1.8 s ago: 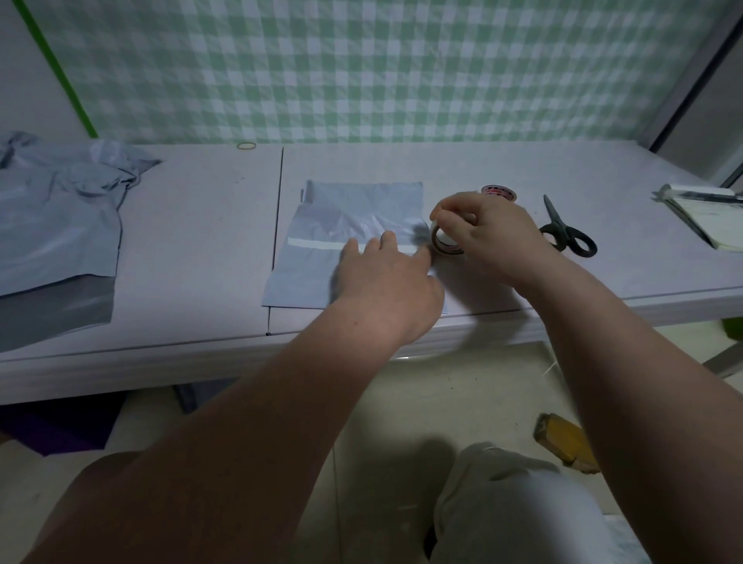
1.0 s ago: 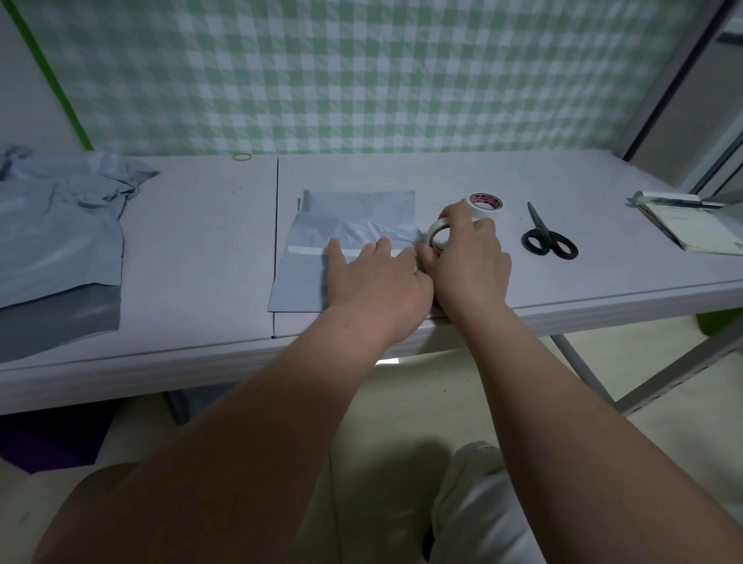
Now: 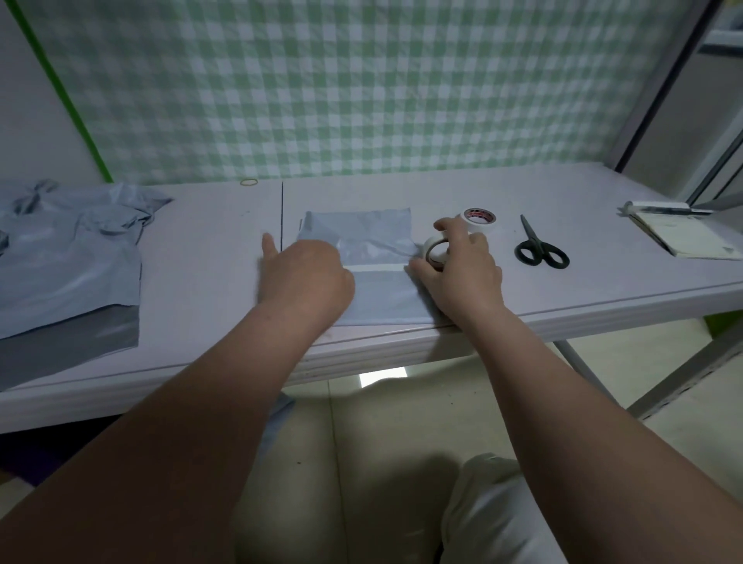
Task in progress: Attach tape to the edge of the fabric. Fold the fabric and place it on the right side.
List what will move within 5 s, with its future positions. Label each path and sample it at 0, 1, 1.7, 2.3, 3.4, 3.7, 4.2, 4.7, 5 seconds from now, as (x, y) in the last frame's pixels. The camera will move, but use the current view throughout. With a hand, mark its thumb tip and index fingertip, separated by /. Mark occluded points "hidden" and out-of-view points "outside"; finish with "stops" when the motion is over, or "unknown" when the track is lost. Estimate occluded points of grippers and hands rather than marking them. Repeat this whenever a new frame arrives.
white tape roll: (440, 252) (410, 241) (394, 248) (394, 246) (391, 248) (387, 243) (298, 226) (234, 258) (234, 258)
black-handled scissors: (539, 247) (527, 248) (474, 259) (458, 274) (442, 282) (455, 270) (468, 260) (476, 273) (476, 273)
left hand: (333, 262)/(328, 285) (400, 245)/(399, 244) (385, 257)/(384, 250) (385, 256)/(384, 251) (382, 259)/(382, 256) (379, 254)/(381, 251) (304, 219)/(300, 244) (328, 260)/(328, 227) (339, 281)/(330, 260)
right hand: (415, 256)/(435, 224) (540, 255)/(547, 248) (466, 237)/(471, 268) (449, 253)/(453, 279) (426, 260)/(446, 286) (438, 254)/(460, 274) (486, 268)/(479, 262) (368, 273)/(373, 275) (389, 271)/(397, 275)

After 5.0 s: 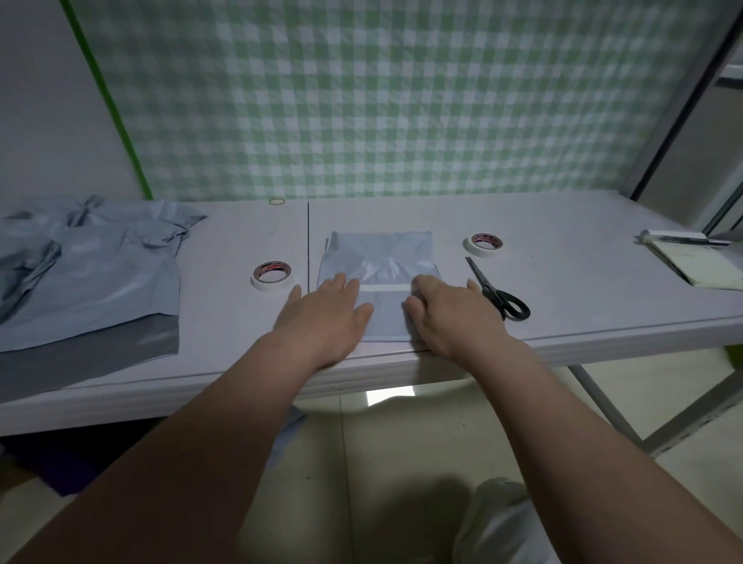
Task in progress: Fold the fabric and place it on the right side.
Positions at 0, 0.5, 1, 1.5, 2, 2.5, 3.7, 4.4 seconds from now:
gray plastic mailer bag: (378, 285) (381, 285) (394, 266) (502, 161) (532, 188) (531, 216) stops
gray plastic mailer bag: (110, 293) (110, 293) (110, 293) (110, 293) (110, 293) (110, 293) (110, 293) (87, 283)
left hand: (364, 299)/(355, 278) (339, 278)/(335, 242) (367, 259)/(370, 244) (471, 172)/(470, 170) (506, 203)/(516, 184) (507, 238)/(511, 227) (311, 260)/(315, 246) (162, 305)/(171, 283)
right hand: (413, 291)/(419, 294) (441, 274)/(444, 277) (405, 238)/(401, 250) (532, 143)/(509, 154) (548, 171)/(529, 173) (566, 208)/(566, 207) (409, 256)/(404, 244) (285, 291)/(288, 297)

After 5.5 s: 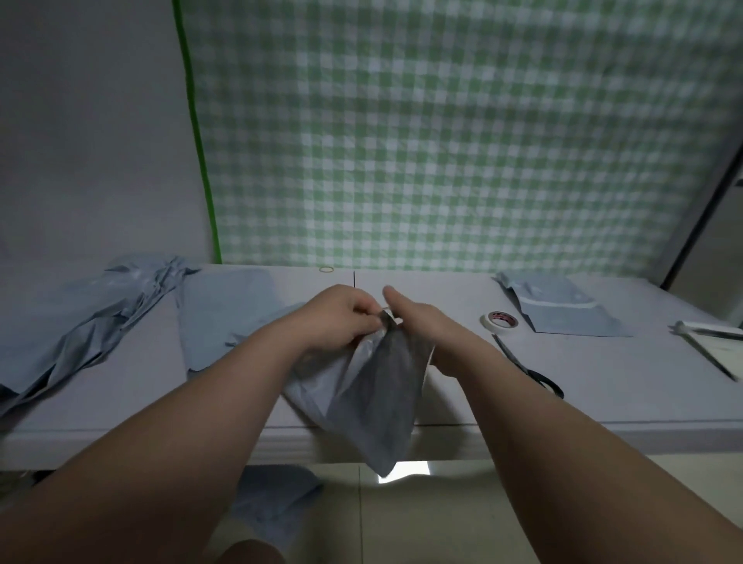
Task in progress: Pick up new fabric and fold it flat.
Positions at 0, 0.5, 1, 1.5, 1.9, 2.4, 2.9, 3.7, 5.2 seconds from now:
gray plastic mailer bag: (354, 378) (307, 278) (390, 257) (380, 247) (387, 232) (397, 317) (407, 315) (398, 367) (388, 393)
gray plastic mailer bag: (226, 314) (226, 314) (226, 314) (226, 314) (226, 314) (216, 326) (201, 332) stops
left hand: (377, 321)/(381, 331) (282, 358)/(287, 340) (371, 231)/(376, 230) (366, 202)/(363, 199) (366, 228)/(371, 219) (317, 342)/(311, 328) (387, 278)/(367, 273) (305, 386)/(334, 383) (385, 337)/(376, 304)
right hand: (381, 286)/(371, 321) (342, 251)/(322, 245) (409, 213)/(403, 198) (425, 211)/(419, 196) (426, 217)/(421, 204) (433, 317)/(443, 331) (442, 306)/(441, 291) (475, 377)/(455, 368) (389, 334)/(404, 309)

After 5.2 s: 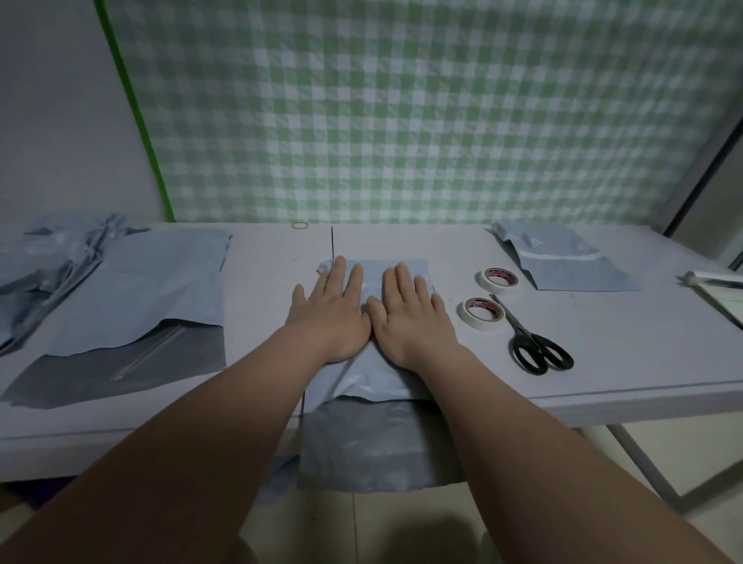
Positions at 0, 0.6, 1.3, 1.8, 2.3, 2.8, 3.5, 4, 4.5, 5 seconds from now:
gray plastic mailer bag: (374, 366) (376, 368) (378, 361) (381, 356) (383, 372) (380, 389) (386, 336) (380, 329) stops
left hand: (368, 302)/(357, 264) (377, 317)/(391, 286) (386, 327)/(388, 290) (387, 372)/(365, 299) (366, 406)/(356, 316) (315, 513)/(363, 385) (328, 356)/(315, 408) (310, 320)/(306, 353) (305, 340)/(304, 322) (378, 365)/(394, 327)
right hand: (373, 299)/(390, 269) (377, 311)/(377, 294) (375, 312)/(385, 295) (369, 347)/(397, 296) (378, 403)/(399, 313) (412, 485)/(388, 372) (443, 387)/(436, 388) (444, 321)/(448, 343) (455, 320)/(456, 330) (441, 325)/(432, 297)

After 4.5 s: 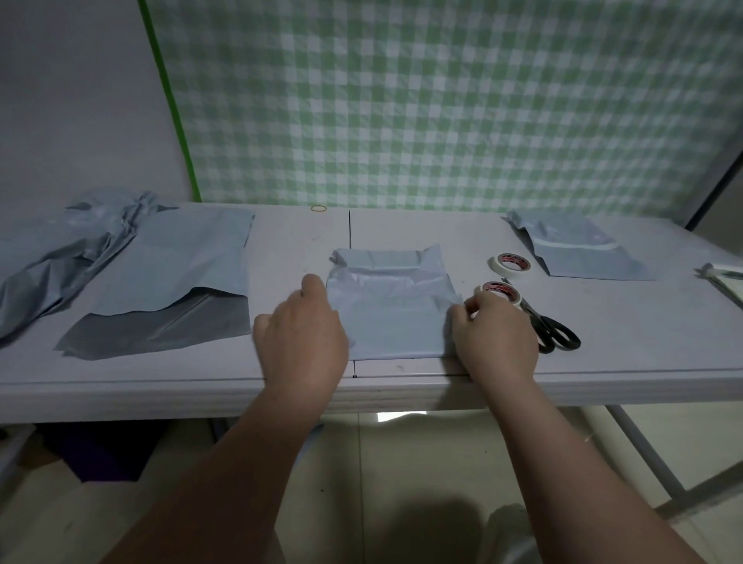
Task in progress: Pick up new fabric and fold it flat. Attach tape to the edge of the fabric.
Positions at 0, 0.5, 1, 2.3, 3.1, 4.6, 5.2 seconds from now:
white tape roll: (499, 294) (499, 294) (499, 294) (499, 294) (499, 294) (493, 290) (436, 288)
left hand: (322, 312)/(322, 295) (391, 337)/(407, 303) (388, 336)/(403, 300) (389, 344)/(384, 294) (389, 337)/(386, 296) (401, 332)/(402, 296) (424, 269)/(438, 248)
right hand: (466, 299)/(467, 310) (452, 303)/(444, 277) (455, 300)/(438, 295) (371, 296)/(372, 272) (392, 325)/(417, 293) (494, 282)/(495, 298) (447, 263)/(429, 274)

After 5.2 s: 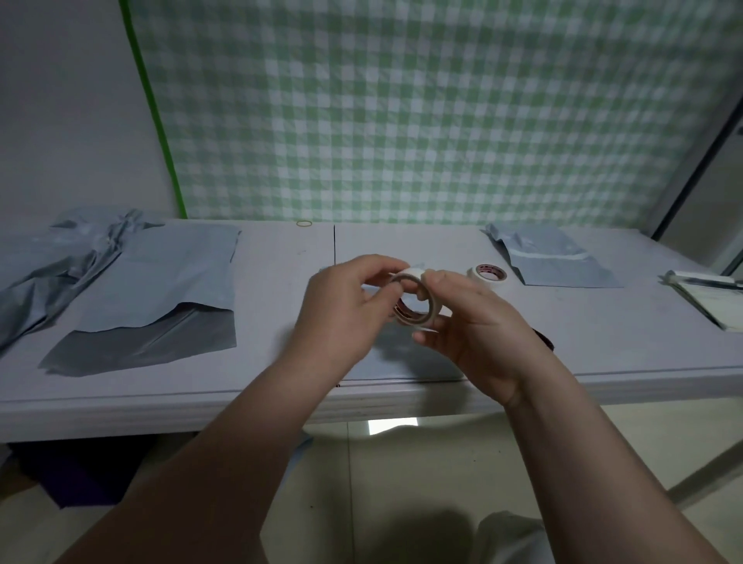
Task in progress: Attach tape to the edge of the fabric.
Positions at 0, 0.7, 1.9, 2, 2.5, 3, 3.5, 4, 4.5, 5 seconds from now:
white tape roll: (412, 298) (404, 325) (400, 319) (401, 320) (407, 324) (405, 322) (394, 264) (368, 285) (356, 293) (359, 296)
left hand: (401, 281)/(413, 261) (391, 301)/(403, 287) (388, 313)/(396, 313) (391, 317)/(401, 323) (379, 310)/(384, 323) (367, 303)/(379, 305) (325, 260)/(333, 266) (319, 291)/(326, 292) (306, 298)/(313, 301) (307, 302)/(306, 311)
right hand: (421, 275)/(405, 285) (418, 302)/(396, 317) (393, 333)/(395, 337) (390, 336)/(394, 339) (388, 325)/(396, 345) (382, 322)/(391, 333) (364, 258)/(399, 286) (348, 273)/(366, 283) (358, 260)/(365, 299) (348, 276)/(365, 299)

